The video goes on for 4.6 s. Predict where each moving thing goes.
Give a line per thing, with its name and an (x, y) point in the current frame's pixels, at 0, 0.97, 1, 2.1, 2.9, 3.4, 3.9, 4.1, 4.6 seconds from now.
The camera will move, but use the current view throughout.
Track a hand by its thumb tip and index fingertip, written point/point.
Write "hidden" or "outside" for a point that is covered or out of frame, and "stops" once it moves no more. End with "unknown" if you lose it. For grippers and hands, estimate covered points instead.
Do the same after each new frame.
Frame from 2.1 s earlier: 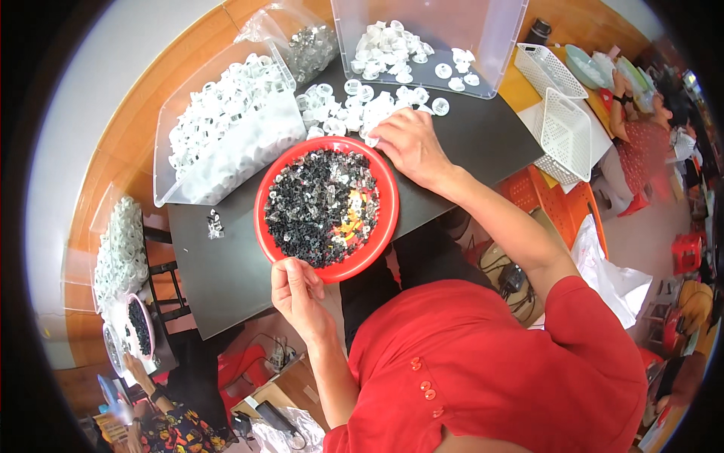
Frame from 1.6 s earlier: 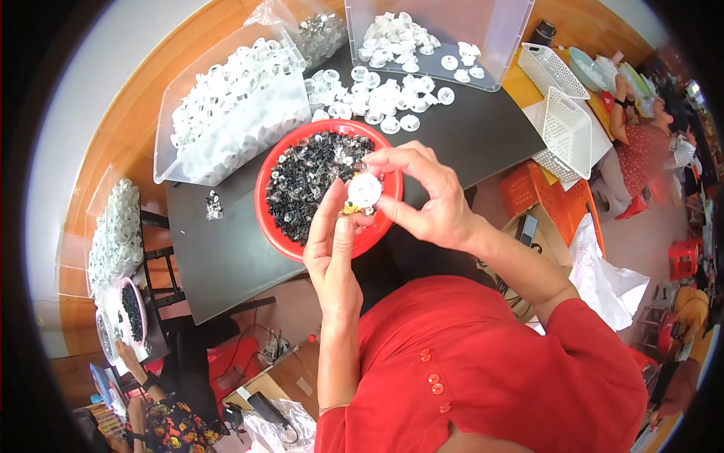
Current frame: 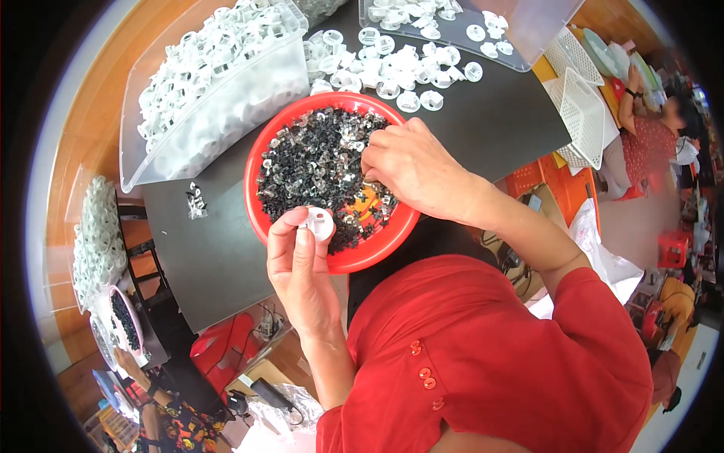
round white plastic cap: (319, 223) (355, 201) (356, 200) (349, 184) (342, 188) (325, 188) (306, 208) (317, 207) (315, 212)
left hand: (301, 231)/(299, 210) (344, 195)/(345, 188) (346, 196)/(344, 185) (349, 198)/(320, 167) (338, 201)/(322, 171) (314, 200)/(304, 171) (295, 218)/(291, 189) (306, 211)/(304, 190) (321, 204)/(321, 192)
right hand: (373, 174)/(374, 171) (364, 182)/(365, 179) (366, 179)/(367, 176) (368, 178)/(364, 166) (360, 181)/(354, 175) (364, 165)/(361, 157) (389, 170)/(391, 166) (388, 172)/(387, 174) (381, 171)/(385, 168)

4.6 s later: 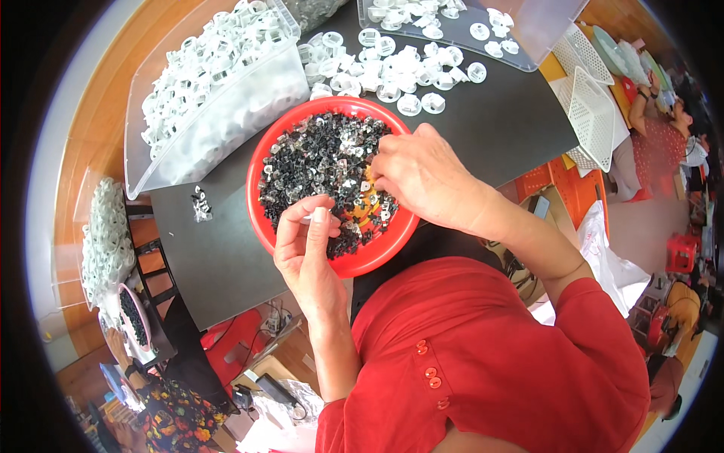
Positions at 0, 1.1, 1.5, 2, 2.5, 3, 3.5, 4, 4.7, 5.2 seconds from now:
round white plastic cap: (313, 219) (327, 212) (331, 214) (331, 212) (332, 217) (335, 224) (339, 230) (338, 200) stops
small black plastic insert: hidden (351, 193) (350, 198) (353, 195) (345, 206) (345, 203) (345, 200) (344, 196) (342, 194) (335, 201)
left hand: (319, 210)/(320, 199) (336, 203)/(340, 203) (341, 205)/(349, 203) (340, 205)/(346, 197) (341, 214)/(344, 200) (353, 221)/(354, 214) (358, 230)/(359, 224) (322, 201)/(333, 173) (327, 202)/(334, 175) (329, 208)/(329, 185)
right hand: (382, 176)/(386, 172) (364, 189)/(365, 181) (362, 191)/(366, 185) (364, 186)/(368, 183) (365, 203)/(367, 196) (368, 219)/(360, 212) (373, 230)/(366, 215) (364, 200)/(365, 189) (353, 198)/(360, 185) (352, 206)/(358, 191)

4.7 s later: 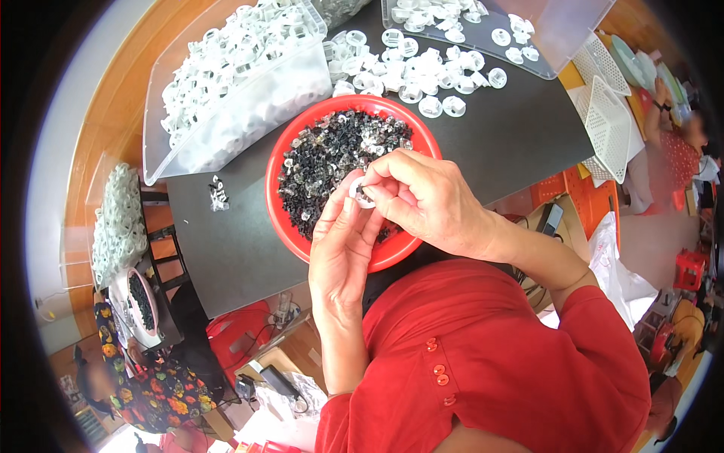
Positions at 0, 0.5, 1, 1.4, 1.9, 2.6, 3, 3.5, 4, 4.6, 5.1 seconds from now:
round white plastic cap: (362, 193) (358, 193) (355, 206) (356, 205) hidden hidden hidden hidden hidden hidden hidden
round white plastic cap: hidden hidden hidden hidden hidden (357, 67) (363, 78) (339, 194) (325, 201) (346, 206) (346, 208)
left hand: (347, 198)/(354, 172) (349, 204)/(349, 181) (368, 218)/(349, 202) (366, 216)/(351, 197) (350, 208)/(338, 187) (349, 212)/(340, 193) (343, 212)/(334, 191) (332, 202)/(320, 173) (320, 208)/(306, 180) (348, 204)/(342, 191) (352, 202)/(348, 190)
right hand: (373, 196)/(381, 183) (371, 203)/(378, 189) (375, 214)/(376, 204) (374, 211)/(376, 208) outside (356, 72)/(361, 56) (366, 73)/(370, 70) (359, 151)/(358, 145) (388, 184)/(382, 179) (373, 188)/(376, 181) (369, 194)/(372, 198)

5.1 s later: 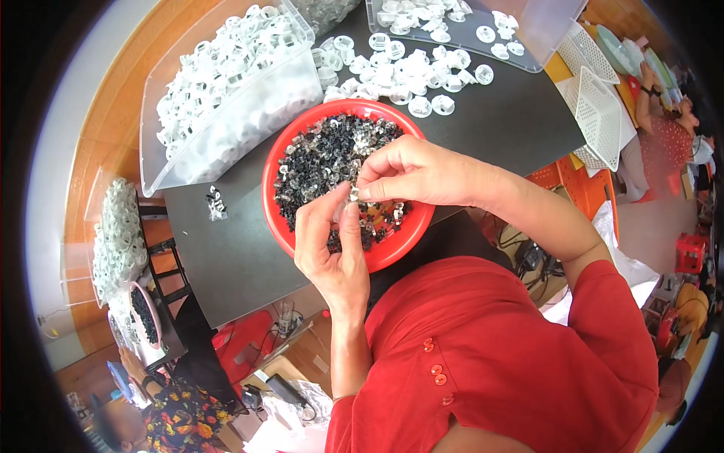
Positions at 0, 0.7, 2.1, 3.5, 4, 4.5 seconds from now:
round white plastic cap: (342, 211) (345, 217) (347, 199) (230, 38) (247, 40) (236, 40)
small silver metal clip: (355, 194) hidden (347, 199) (231, 38) (247, 40) (235, 39)
left hand: (347, 204)/(342, 192) (335, 205)/(339, 195) (330, 206)/(329, 178) (218, 46)/(227, 27) (238, 50)/(240, 34) (223, 51)/(229, 30)
right hand: (362, 195)/(366, 200) (365, 205)/(365, 198) (367, 196)/(363, 191) (243, 23)/(241, 25) (255, 20)/(263, 23) (250, 21)/(254, 22)

